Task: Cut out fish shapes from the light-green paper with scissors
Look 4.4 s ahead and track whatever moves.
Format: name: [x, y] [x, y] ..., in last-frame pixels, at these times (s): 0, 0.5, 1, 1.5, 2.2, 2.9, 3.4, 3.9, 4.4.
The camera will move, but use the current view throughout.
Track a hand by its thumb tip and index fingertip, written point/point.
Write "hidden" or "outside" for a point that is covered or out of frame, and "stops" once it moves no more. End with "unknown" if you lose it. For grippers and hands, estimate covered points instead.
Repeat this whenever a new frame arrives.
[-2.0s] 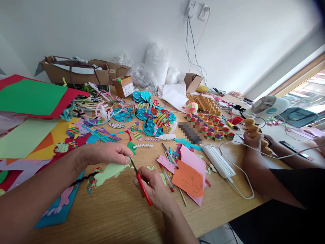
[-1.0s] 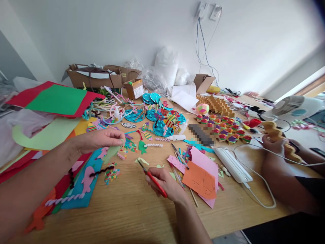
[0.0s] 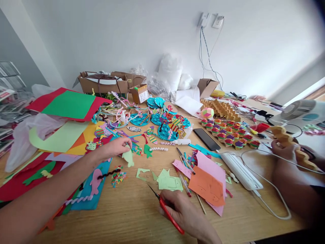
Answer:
red-handled scissors: [165, 207] [160, 213] [173, 205] [173, 212] [197, 203] [195, 195] [205, 179] [179, 148] [166, 133]
light-green paper fish cutout: [128, 157] [154, 154] [153, 157] stops
light-green paper piece with fish outline: [166, 179] [166, 179] [166, 179] [166, 179] [166, 179] [172, 183] [171, 159] [165, 147] [148, 132]
light-green paper offcut: [143, 173] [143, 173] [143, 173] [149, 162] hidden hidden hidden hidden hidden
left hand: [132, 150]/[131, 148] [158, 149]/[156, 145] [136, 176]/[146, 171] [146, 162]/[149, 167] [172, 167]/[172, 166] [161, 183]/[164, 182] [168, 166]/[171, 163] [165, 154]/[167, 151] [152, 134]/[152, 131]
right hand: [157, 204]/[166, 214] [154, 215]/[165, 219] [162, 203]/[173, 211] [163, 212]/[172, 218] [190, 204]/[190, 211] [191, 193]/[190, 204] [189, 175]/[192, 178] [164, 149]/[172, 147] [151, 136]/[158, 133]

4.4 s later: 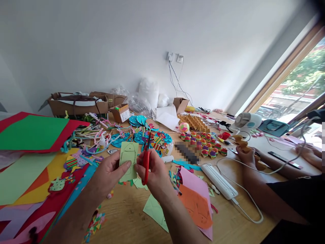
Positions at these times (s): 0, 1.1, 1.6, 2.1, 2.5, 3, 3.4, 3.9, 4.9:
red-handled scissors: [147, 159] [149, 162] [135, 196] [135, 195] [136, 195] [137, 196] [141, 197] [142, 199] [143, 205]
light-green paper piece with fish outline: [128, 161] [122, 153] [110, 150] [113, 153] [115, 153] [117, 155] [120, 156] [122, 158] [125, 163]
left hand: [133, 162]/[134, 157] [132, 163]/[134, 161] [124, 157]/[121, 164] [130, 159]/[129, 169] [131, 160]/[129, 170] [130, 161]/[129, 174] [134, 163]/[132, 176] [135, 166]/[133, 177] [133, 173]/[132, 179]
right hand: [131, 165]/[139, 159] [134, 165]/[140, 161] [126, 190]/[131, 198] [129, 186]/[132, 200] [129, 186]/[136, 201] [128, 188]/[135, 204] [131, 187]/[132, 204] [133, 188]/[135, 207] [132, 197]/[139, 214]

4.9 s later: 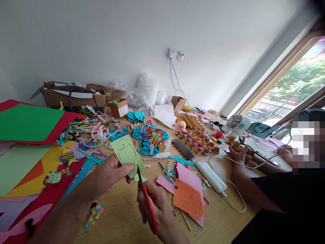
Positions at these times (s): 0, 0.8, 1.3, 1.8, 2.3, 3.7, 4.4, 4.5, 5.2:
red-handled scissors: [145, 196] [147, 201] [146, 204] [147, 202] [146, 203] [147, 204] [148, 198] [149, 198] [150, 194]
light-green paper piece with fish outline: [128, 156] [131, 161] [131, 164] [133, 164] [133, 165] [133, 167] [138, 165] [139, 165] [142, 168]
left hand: [136, 166]/[134, 172] [136, 172]/[135, 176] [137, 178]/[137, 178] [138, 173]/[133, 178] [136, 173]/[136, 177] [137, 167]/[133, 174] [145, 165]/[137, 172] [146, 166]/[138, 172] [149, 167]/[143, 173]
right hand: [135, 188]/[140, 205] [138, 193]/[143, 209] [138, 195]/[147, 213] [138, 195]/[146, 212] [139, 196]/[147, 213] [137, 197]/[145, 214] [147, 188]/[139, 205] [149, 187]/[140, 205] [148, 184]/[140, 201]

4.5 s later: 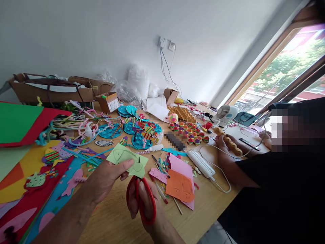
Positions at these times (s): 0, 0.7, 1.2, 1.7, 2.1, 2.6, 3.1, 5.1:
red-handled scissors: [139, 191] [140, 187] [142, 186] [142, 186] [141, 187] [142, 188] [142, 188] [164, 199]
left hand: [135, 160]/[127, 166] [139, 160]/[133, 167] [139, 160]/[134, 169] [139, 161]/[136, 167] [139, 161]/[139, 166] stops
right hand: [139, 180]/[130, 198] [138, 177]/[131, 194] [139, 179]/[132, 196] [140, 178]/[133, 197] [139, 178]/[132, 196] [139, 179]/[133, 196] [139, 180]/[132, 196] [155, 196]/[157, 212]

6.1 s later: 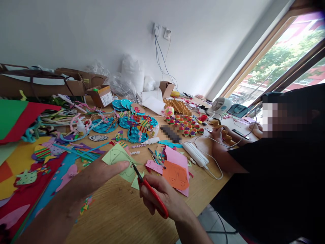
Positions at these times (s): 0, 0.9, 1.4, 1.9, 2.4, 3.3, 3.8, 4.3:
red-handled scissors: [147, 186] [148, 189] [149, 191] [148, 190] [148, 190] [147, 190] [142, 185] [140, 183]
light-green paper piece with fish outline: [121, 161] [123, 166] [125, 169] [126, 168] [126, 168] [125, 169] [129, 160] [131, 160]
left hand: [129, 160]/[127, 165] [131, 163]/[132, 167] [130, 166]/[130, 170] [130, 164]/[131, 167] [130, 164]/[127, 171] [132, 164]/[128, 169] [135, 154]/[133, 154] [136, 154]/[133, 154]
right hand: [136, 184]/[143, 199] [138, 187]/[147, 202] [142, 187]/[148, 204] [139, 188]/[149, 203] [139, 187]/[147, 203] [137, 187]/[146, 201] [137, 176]/[132, 191] [136, 174]/[127, 188]

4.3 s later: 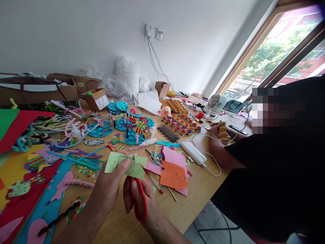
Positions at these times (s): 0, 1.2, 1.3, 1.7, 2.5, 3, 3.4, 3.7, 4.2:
red-handled scissors: [136, 186] [138, 185] [137, 185] [139, 186] [140, 187] [141, 188] [143, 189] stops
left hand: [131, 157]/[128, 157] [134, 159]/[129, 165] [134, 159]/[129, 165] [134, 160]/[129, 163] [134, 160]/[131, 162] [133, 161]/[131, 161] [133, 160]/[132, 160] [134, 160]/[131, 158] [130, 162]/[131, 164]
right hand: [131, 178]/[124, 192] [133, 177]/[126, 192] [133, 177]/[126, 193] [134, 177]/[129, 193] [135, 177]/[129, 195] [137, 177]/[132, 195] [139, 179]/[136, 197] [138, 180]/[136, 197] [138, 185]/[137, 200]

